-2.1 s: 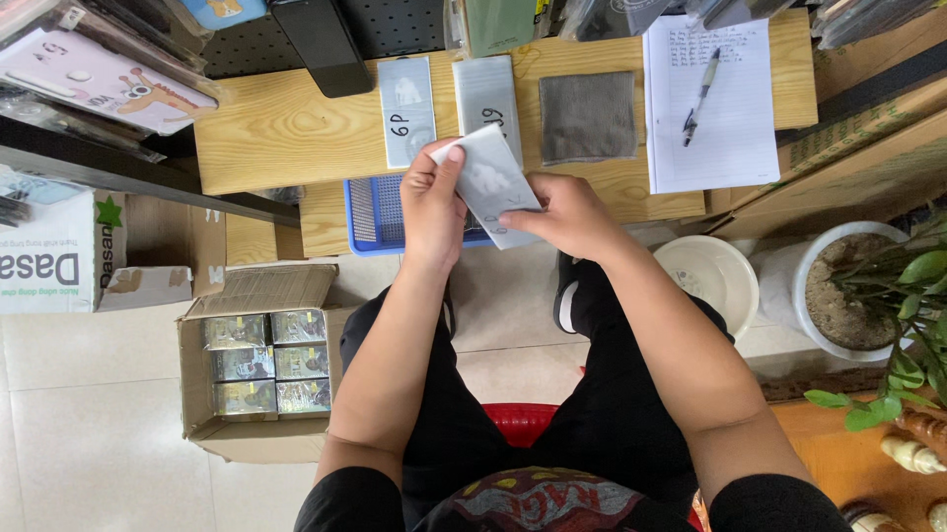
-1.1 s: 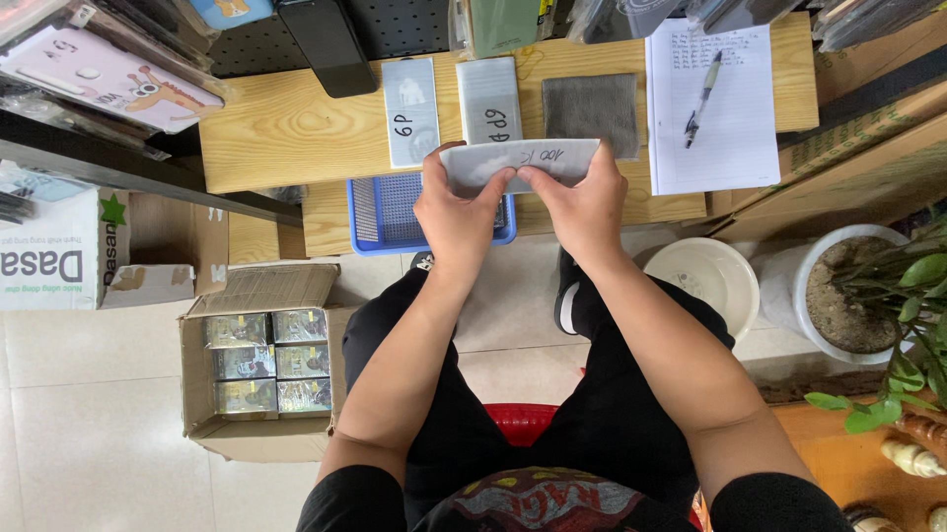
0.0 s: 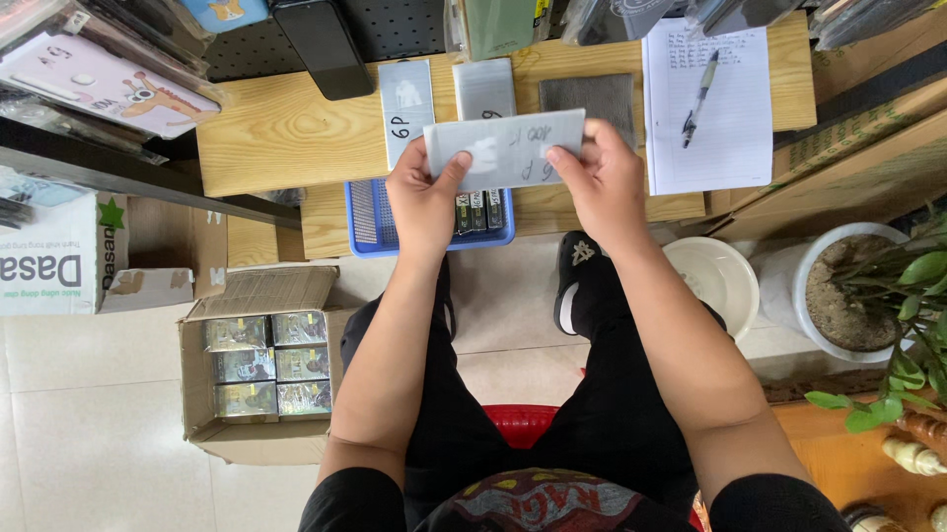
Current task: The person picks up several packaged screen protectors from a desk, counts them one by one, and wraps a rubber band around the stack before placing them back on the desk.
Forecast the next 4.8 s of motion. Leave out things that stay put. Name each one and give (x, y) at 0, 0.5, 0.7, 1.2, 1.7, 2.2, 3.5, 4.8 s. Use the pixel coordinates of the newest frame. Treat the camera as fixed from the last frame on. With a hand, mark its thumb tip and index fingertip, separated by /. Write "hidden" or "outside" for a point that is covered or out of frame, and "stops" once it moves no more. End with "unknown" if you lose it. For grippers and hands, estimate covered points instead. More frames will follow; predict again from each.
sleeved screen protector marked 6P 100K: (505, 151) (505, 146) (505, 153) (514, 161) (522, 164) (506, 157) (463, 132) (467, 102)
white sleeve marked 6P: (407, 109) (407, 109) (407, 109) (407, 109) (407, 109) (407, 109) (407, 109) (455, 141)
left hand: (461, 161)/(448, 142) (473, 166)/(460, 141) (496, 178)/(452, 143) (511, 182)/(453, 150) (510, 178)/(453, 144) (465, 159)/(459, 146) (393, 155)/(402, 150) (465, 178)/(462, 179)
right hand: (553, 156)/(562, 141) (550, 157)/(556, 152) (552, 156)/(559, 158) (516, 176)/(562, 170) (522, 175)/(564, 168) (547, 162)/(552, 147) (507, 184)/(486, 168) (501, 170)/(502, 162)

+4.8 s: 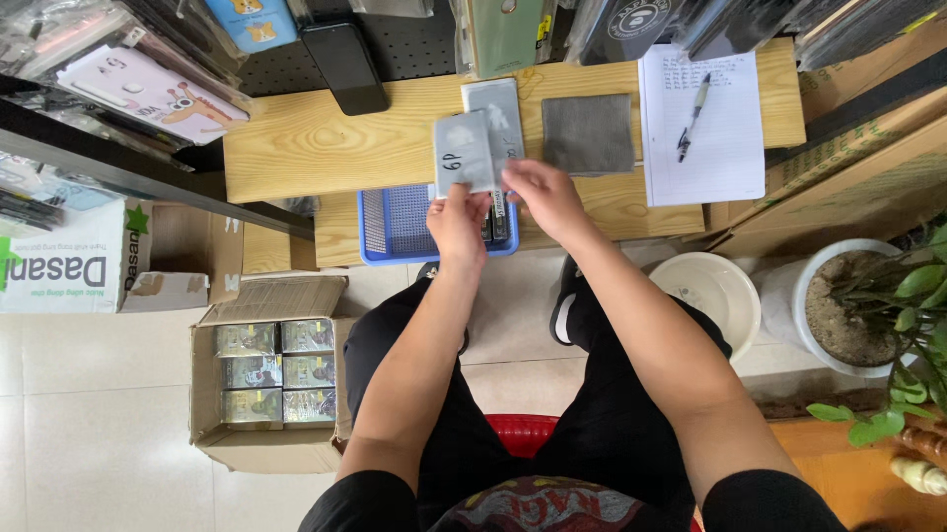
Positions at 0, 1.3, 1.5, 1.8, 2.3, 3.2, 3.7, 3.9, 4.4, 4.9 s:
white sleeve marked 6P: (463, 154) (483, 196) (485, 191) (473, 192) (470, 186) (554, 252) (560, 247) (563, 246) (577, 263) (537, 260)
black screen protector with gorilla print: hidden (478, 126) (480, 116) (468, 115) (459, 105) (582, 165) (594, 158) (600, 156) (670, 136) (576, 191)
left hand: (472, 188)/(469, 189) (427, 169)/(538, 185) (431, 161)/(535, 179) (420, 165)/(523, 180) (409, 157)/(519, 174) (519, 193)/(608, 243) (527, 213)/(607, 242) (529, 214)/(609, 243) (561, 252)/(618, 272) (527, 205)/(593, 210)
right hand: (506, 180)/(507, 174) (489, 251)/(492, 260) (492, 245)/(494, 251) (486, 264)/(486, 264) (492, 252)/(494, 255) (646, 167)/(575, 120) (654, 156)/(596, 100) (663, 151)/(602, 99) (754, 104)/(711, 62) (638, 129)/(591, 110)

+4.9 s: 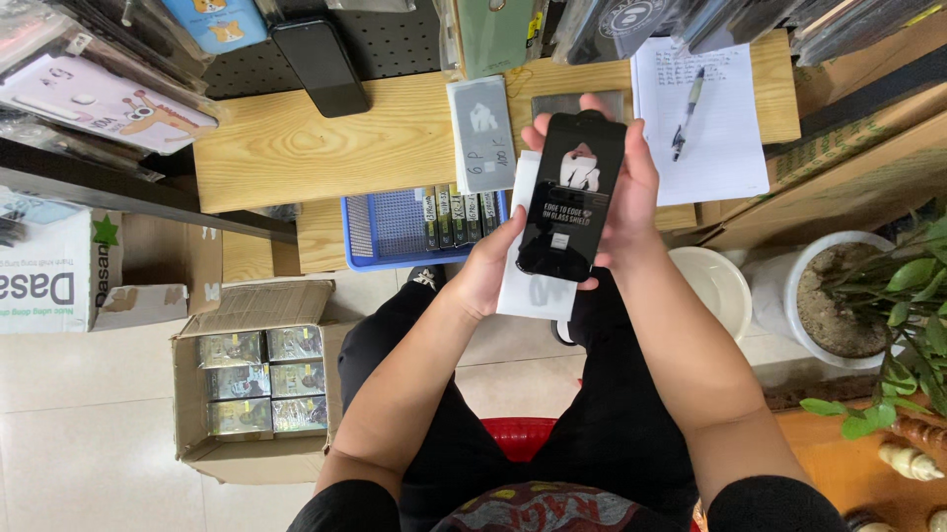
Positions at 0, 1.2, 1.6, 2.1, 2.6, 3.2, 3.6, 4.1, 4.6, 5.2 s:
white sleeve marked 6P: (533, 273) (459, 187) (405, 153) (402, 147) (472, 176) (428, 156) (442, 155) (505, 173) (498, 172) (467, 162)
black screen protector with gorilla print: (571, 197) (501, 198) (454, 176) (451, 173) (509, 207) (471, 179) (481, 186) (527, 219) (521, 213) (505, 201)
left hand: (521, 214)/(589, 216) (457, 177)/(510, 168) (403, 162)/(490, 153) (406, 159)/(481, 148) (476, 183)/(532, 190) (426, 158)/(499, 163) (431, 153)/(513, 156) (501, 195)/(559, 218) (496, 193)/(541, 184) (463, 185)/(532, 190)
right hand: (636, 132)/(587, 111) (523, 239)/(492, 183) (467, 301)/(438, 253) (471, 312)/(439, 270) (543, 220)/(508, 175) (493, 299)/(457, 240) (484, 280)/(450, 231) (555, 211)/(532, 147) (533, 211)/(523, 145) (551, 194)/(551, 124)

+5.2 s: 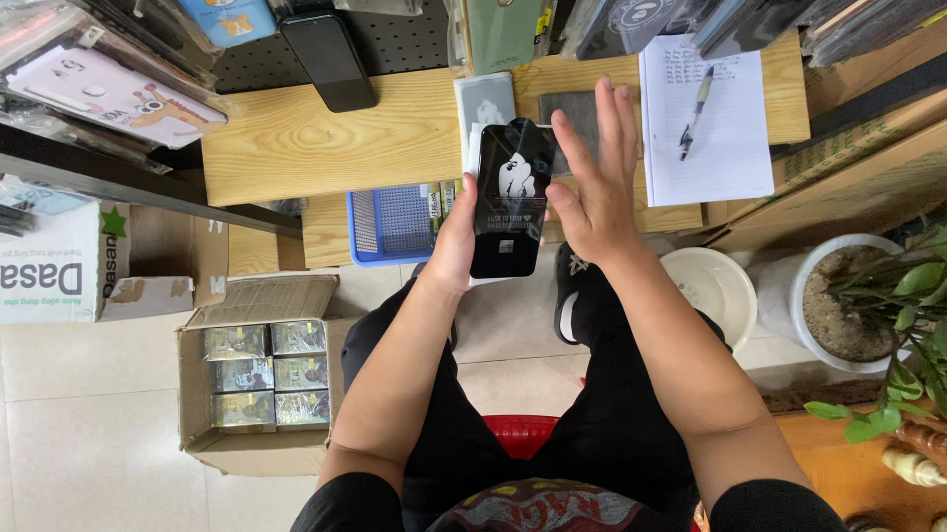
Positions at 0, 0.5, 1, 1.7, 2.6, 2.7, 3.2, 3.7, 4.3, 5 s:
white sleeve marked 6P: (473, 160) (497, 195) (442, 152) (391, 145) (365, 152) (359, 147) (371, 150) (362, 149) (358, 153) (424, 152)
black screen protector with gorilla print: (511, 199) (527, 212) (483, 183) (442, 172) (414, 169) (413, 167) (430, 172) (416, 169) (413, 174) (469, 181)
left hand: (469, 183)/(538, 188) (506, 190)/(553, 181) (445, 158)/(504, 158) (401, 158)/(462, 138) (363, 158)/(425, 129) (360, 158)/(421, 129) (377, 159)/(434, 134) (361, 158)/(423, 129) (352, 163)/(428, 127) (424, 155)/(502, 144)
right hand: (557, 193)/(559, 122) (530, 226)/(514, 157) (474, 286)/(447, 234) (467, 319)/(435, 267) (505, 266)/(475, 211) (505, 277)/(469, 222) (476, 303)/(448, 251) (491, 276)/(464, 224) (507, 273)/(473, 222) (549, 219)/(507, 169)

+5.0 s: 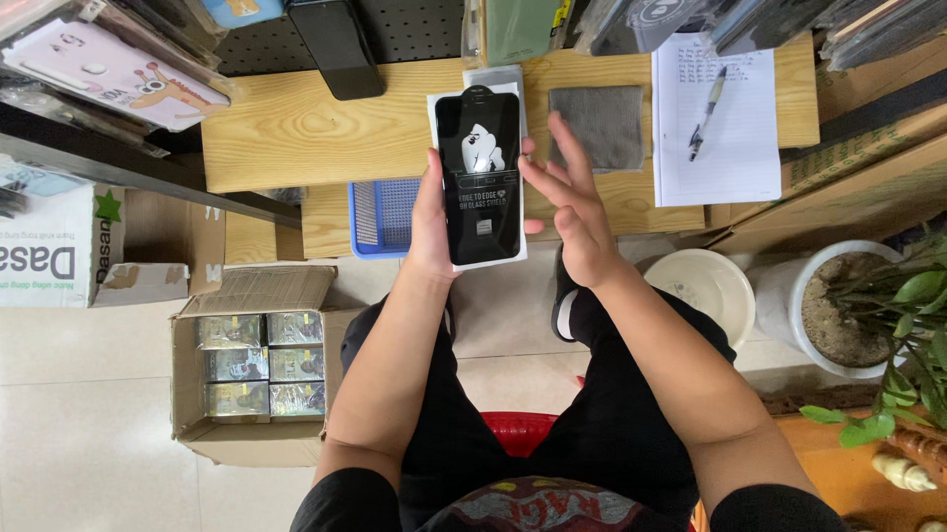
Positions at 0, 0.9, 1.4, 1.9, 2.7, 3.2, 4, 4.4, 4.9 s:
white sleeve marked 6P: (436, 145) (454, 145) (415, 133) (366, 124) (438, 149) (486, 162) (510, 182) (481, 160) (502, 154)
black screen protector with gorilla print: (481, 176) (498, 180) (464, 167) (425, 151) (470, 193) (508, 169) (531, 184) (501, 178) (508, 163)
left hand: (436, 147)/(516, 139) (465, 143)/(524, 154) (415, 149)/(492, 131) (374, 140)/(434, 112) (466, 151)/(455, 141) (523, 197)/(478, 119) (560, 231)/(508, 127) (485, 168)/(504, 147) (494, 173)/(508, 140)
right hand: (563, 218)/(521, 165) (582, 206)/(540, 149) (553, 224)/(506, 185) (537, 251)/(496, 214) (506, 283)/(477, 241) (539, 249)/(510, 206) (558, 213)/(545, 150) (515, 248)/(497, 197) (521, 237)/(506, 174)

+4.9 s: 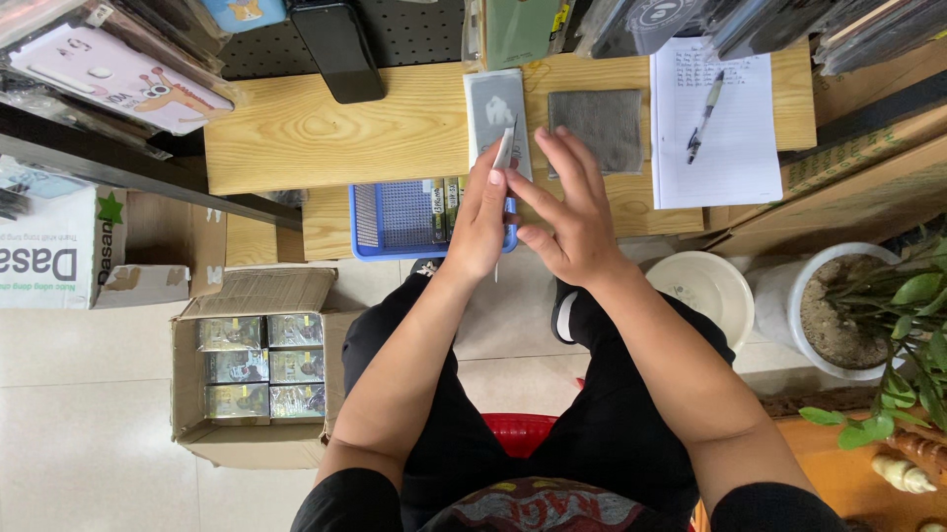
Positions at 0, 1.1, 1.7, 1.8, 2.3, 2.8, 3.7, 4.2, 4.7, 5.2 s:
white sleeve marked 6P: (502, 157) (438, 181) (450, 192) (457, 184) (502, 184) (521, 189) (506, 194) (513, 188) (518, 195) (512, 222)
black screen protector with gorilla print: (507, 166) (462, 174) (485, 184) (495, 188) (530, 216) (553, 202) (607, 200) (597, 197) (603, 198) (621, 187)
left hand: (494, 175)/(508, 142) (448, 153)/(443, 129) (439, 146)/(519, 151) (449, 145)/(528, 155) (509, 188)/(553, 209) (530, 186)/(547, 157) (509, 187)/(506, 196) (524, 197)/(512, 201) (522, 201)/(527, 181) (517, 189)/(524, 188)
right hand: (520, 239)/(505, 176) (494, 292)/(470, 241) (477, 309)/(447, 257) (491, 296)/(457, 244) (581, 194)/(577, 127) (597, 167)/(556, 140) (676, 165)/(594, 128) (649, 171)/(592, 121) (647, 158)/(597, 117) (685, 141)/(626, 104)

